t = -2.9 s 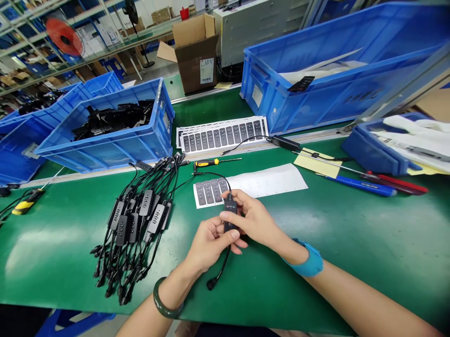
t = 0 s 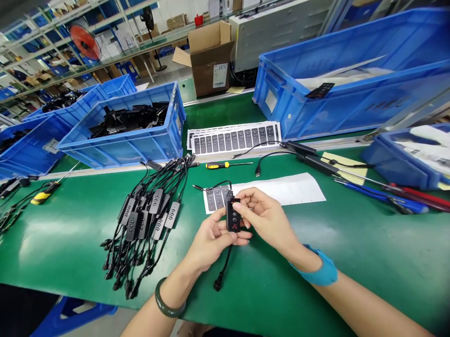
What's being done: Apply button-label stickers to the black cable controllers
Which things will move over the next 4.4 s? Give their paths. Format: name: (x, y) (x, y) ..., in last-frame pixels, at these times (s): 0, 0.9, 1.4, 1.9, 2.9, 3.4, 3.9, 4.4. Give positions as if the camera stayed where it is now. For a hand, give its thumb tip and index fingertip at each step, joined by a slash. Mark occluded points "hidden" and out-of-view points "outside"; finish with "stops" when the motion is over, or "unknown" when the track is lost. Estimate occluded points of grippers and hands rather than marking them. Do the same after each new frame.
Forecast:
black cable controller: (233, 214) (234, 214) (233, 216) (234, 218) (248, 176) (284, 182) (317, 187) (317, 187)
black button-label sticker: (235, 215) (235, 215) (234, 217) (235, 217) (253, 179) hidden hidden hidden
black button-label sticker: (226, 195) (226, 195) (226, 195) (226, 195) (226, 195) (226, 195) (249, 186) (237, 198)
left hand: (246, 234)/(240, 210) (244, 231)/(240, 210) (245, 230)/(241, 210) (250, 235)/(246, 230) (257, 241)/(250, 211) (232, 237)/(236, 220) (187, 220)/(188, 209) (211, 207)/(208, 199)
right hand: (233, 203)/(236, 202) (233, 204)/(236, 202) (232, 205)/(237, 199) (225, 215)/(226, 204) (247, 162)/(236, 150) (266, 176)/(260, 174) (261, 180)/(261, 182) (247, 190)/(248, 190)

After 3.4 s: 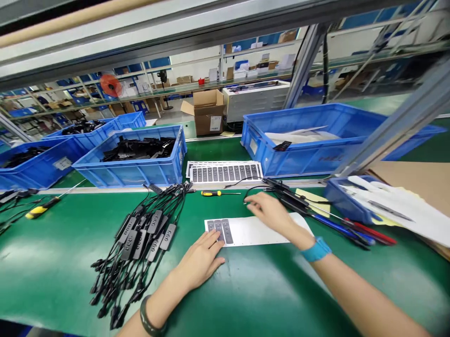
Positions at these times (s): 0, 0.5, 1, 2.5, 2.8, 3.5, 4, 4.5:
black cable controller: (264, 210) (290, 217) stops
black cable controller: hidden hidden (197, 220) (221, 236) (221, 236) (220, 236) (221, 237) (238, 222)
black button-label sticker: (227, 231) (235, 213) (226, 222) (223, 239) (222, 239) (222, 239) (221, 239) (239, 224)
left hand: (222, 261)/(226, 244) (182, 240)/(184, 230) (205, 226)/(202, 221) (231, 253)/(229, 231) (231, 251)/(230, 232) (233, 252)/(230, 235) (227, 241)/(230, 244) (228, 251)/(228, 241)
right hand: (250, 205)/(246, 203) (243, 206)/(244, 208) (233, 213)/(235, 213) (219, 226)/(221, 224) (219, 226)/(221, 225) (219, 231)/(224, 214) (221, 222)/(215, 223) (235, 211)/(230, 200)

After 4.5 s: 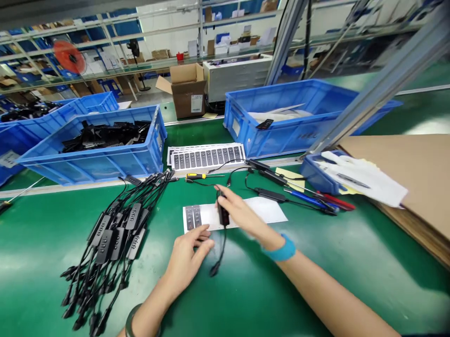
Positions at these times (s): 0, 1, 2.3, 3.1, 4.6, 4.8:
black cable controller: (223, 208) (272, 182) (272, 182) (272, 182) hidden hidden
black cable controller: hidden hidden (207, 224) (207, 224) (207, 217) (242, 176)
black button-label sticker: (197, 217) (210, 210) (210, 226) (210, 226) (204, 217) hidden
left hand: (214, 239)/(213, 227) (145, 221)/(141, 214) (217, 242)/(209, 212) (217, 237)/(209, 212) unknown
right hand: (219, 197)/(215, 185) (215, 200)/(215, 204) (205, 214)/(206, 211) (205, 216)/(206, 211) (207, 206)/(204, 203) (236, 181)/(231, 170)

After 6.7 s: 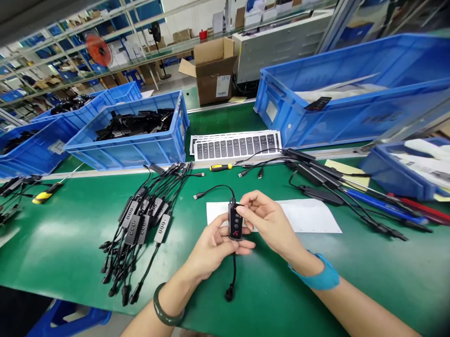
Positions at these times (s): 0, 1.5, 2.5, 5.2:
left hand: (247, 243)/(241, 216) (248, 239)/(242, 217) (249, 236)/(247, 235) (206, 222)/(219, 208)
right hand: (236, 206)/(242, 207) (234, 210)/(240, 210) (229, 206)/(235, 220) (231, 158)/(230, 163)

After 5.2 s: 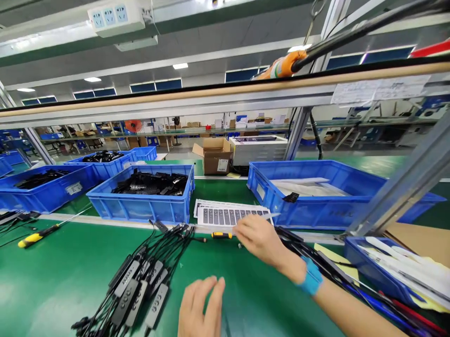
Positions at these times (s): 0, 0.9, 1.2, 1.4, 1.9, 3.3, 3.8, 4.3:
white sticker backing sheet: hidden outside outside (254, 327) (252, 325) hidden hidden (254, 319)
left hand: (212, 298)/(226, 281) outside outside outside outside unknown
right hand: (235, 230)/(234, 234) outside outside outside outside unknown

